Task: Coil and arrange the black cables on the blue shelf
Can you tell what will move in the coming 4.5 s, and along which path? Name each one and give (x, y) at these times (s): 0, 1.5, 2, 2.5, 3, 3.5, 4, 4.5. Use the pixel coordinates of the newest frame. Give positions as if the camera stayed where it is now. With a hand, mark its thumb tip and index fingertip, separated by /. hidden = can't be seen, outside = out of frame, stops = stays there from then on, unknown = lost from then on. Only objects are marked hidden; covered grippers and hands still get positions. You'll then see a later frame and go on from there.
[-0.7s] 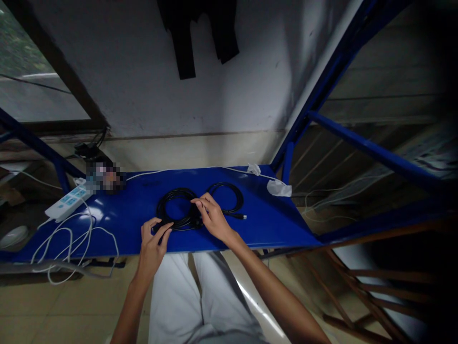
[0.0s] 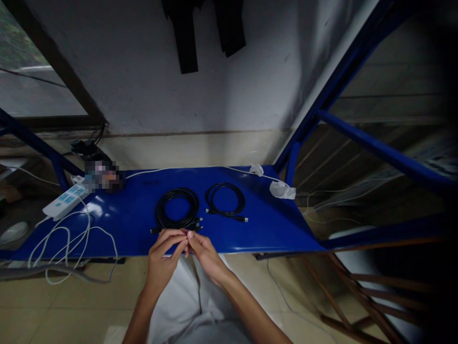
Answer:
small black cable coil: (225, 200) (225, 200) (225, 200) (226, 212) (225, 214) (226, 212) (232, 215) (233, 210)
left hand: (184, 242)/(188, 240) (150, 193)/(150, 187) (229, 218)/(233, 210) (234, 233)/(235, 229) (212, 212)/(208, 210) (150, 190)/(147, 188) (150, 198)/(154, 193) (157, 202)/(158, 193)

